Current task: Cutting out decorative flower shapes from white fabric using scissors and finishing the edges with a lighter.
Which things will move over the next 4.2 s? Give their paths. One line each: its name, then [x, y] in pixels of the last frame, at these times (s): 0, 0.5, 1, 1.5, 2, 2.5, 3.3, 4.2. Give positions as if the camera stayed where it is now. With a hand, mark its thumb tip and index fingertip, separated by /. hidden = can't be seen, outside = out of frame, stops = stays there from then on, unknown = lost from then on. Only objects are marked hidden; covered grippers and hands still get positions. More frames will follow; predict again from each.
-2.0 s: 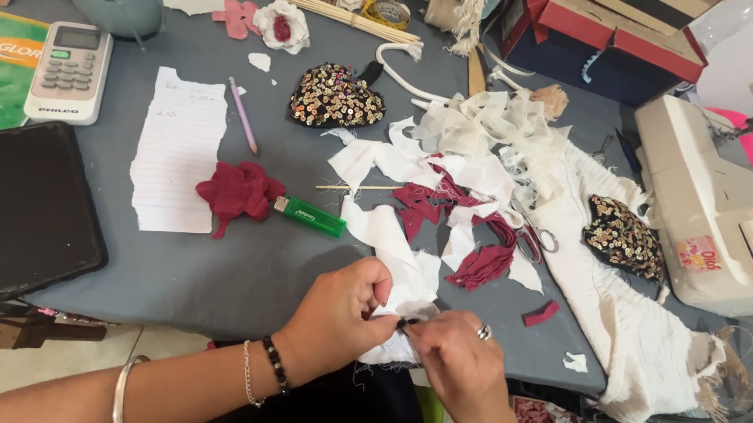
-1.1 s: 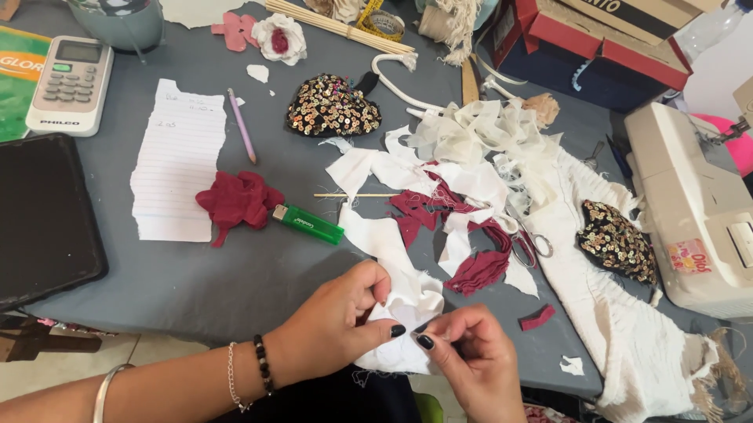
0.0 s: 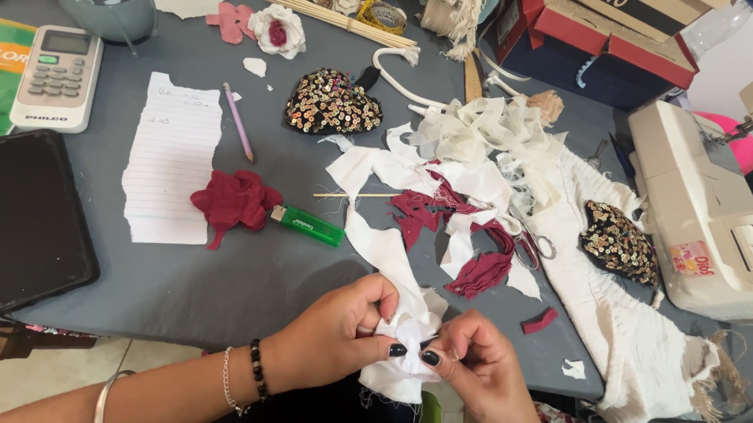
white fabric piece with pinned flower template: [404, 343] [401, 346] [400, 345] [358, 334] [337, 308] [316, 306] [337, 302] [313, 306]
left hand: [394, 345]/[383, 321] [393, 345]/[382, 323] [390, 347]/[380, 325] [320, 335]/[350, 303] [319, 341]/[334, 322] outside/[320, 311] [299, 368]/[319, 322] [248, 400]/[302, 326]
right hand: [430, 354]/[459, 358] [424, 358]/[453, 365] [430, 359]/[441, 353] [420, 359]/[400, 344] [386, 340]/[378, 328] [336, 389]/[326, 289] [404, 284]/[374, 279] [327, 421]/[309, 302]

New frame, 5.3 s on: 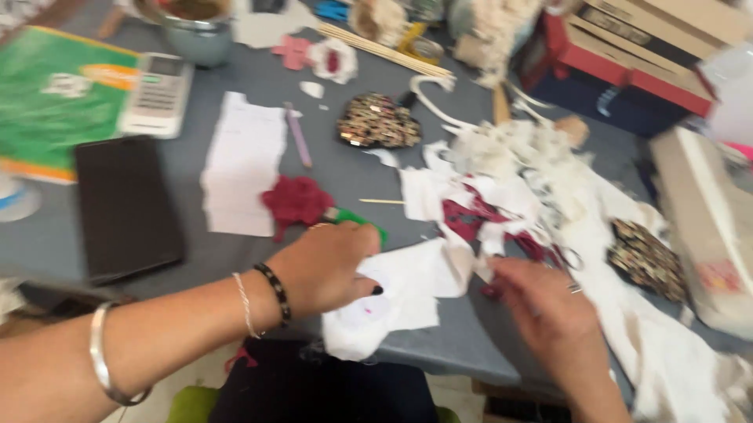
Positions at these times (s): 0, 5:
white fabric piece with pinned flower template: [382, 303] [453, 326]
metal scissors: [561, 255] [487, 360]
left hand: [373, 289]/[365, 259] [467, 340]/[478, 328]
right hand: [505, 290]/[496, 264] [432, 381]/[434, 383]

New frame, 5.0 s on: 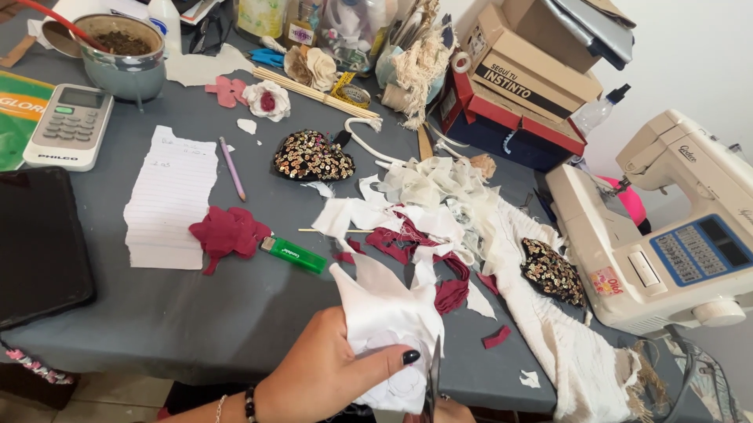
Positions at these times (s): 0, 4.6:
white fabric piece with pinned flower template: [391, 341] [336, 364]
metal scissors: [432, 388] [416, 344]
left hand: [404, 352]/[414, 340] [349, 335]/[361, 272]
right hand: [379, 419]/[382, 420] [418, 384]/[424, 392]

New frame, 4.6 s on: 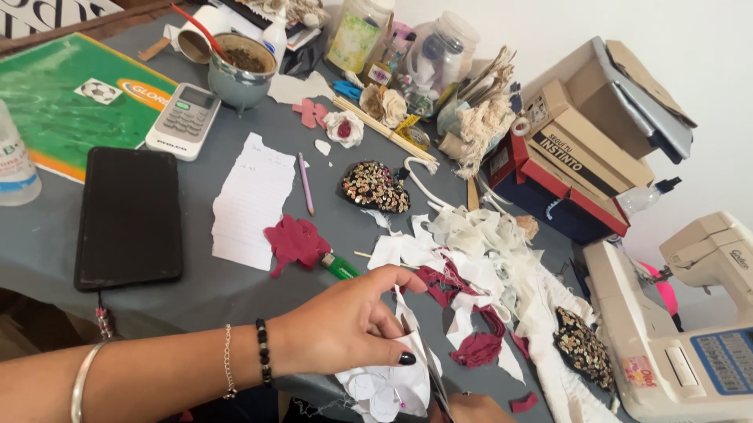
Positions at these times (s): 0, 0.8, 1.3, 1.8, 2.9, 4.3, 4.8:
white fabric piece with pinned flower template: [386, 378] [396, 335] [396, 328] [400, 324] [444, 276] [454, 262] [442, 241]
metal scissors: [437, 382] [438, 326] [440, 324] [455, 298] [544, 267] [528, 274] [537, 273]
left hand: [405, 353]/[420, 297] [422, 314]/[439, 227] [425, 306]/[438, 216] [432, 296]/[438, 207] [438, 266]/[442, 265] [427, 266]/[454, 264] [423, 256]/[445, 243]
right hand: [433, 422]/outside [430, 380]/[440, 384] [440, 374]/[442, 380] [447, 339]/[441, 351] [479, 266]/[481, 265] [463, 271]/[469, 253] [480, 262]/[482, 253]

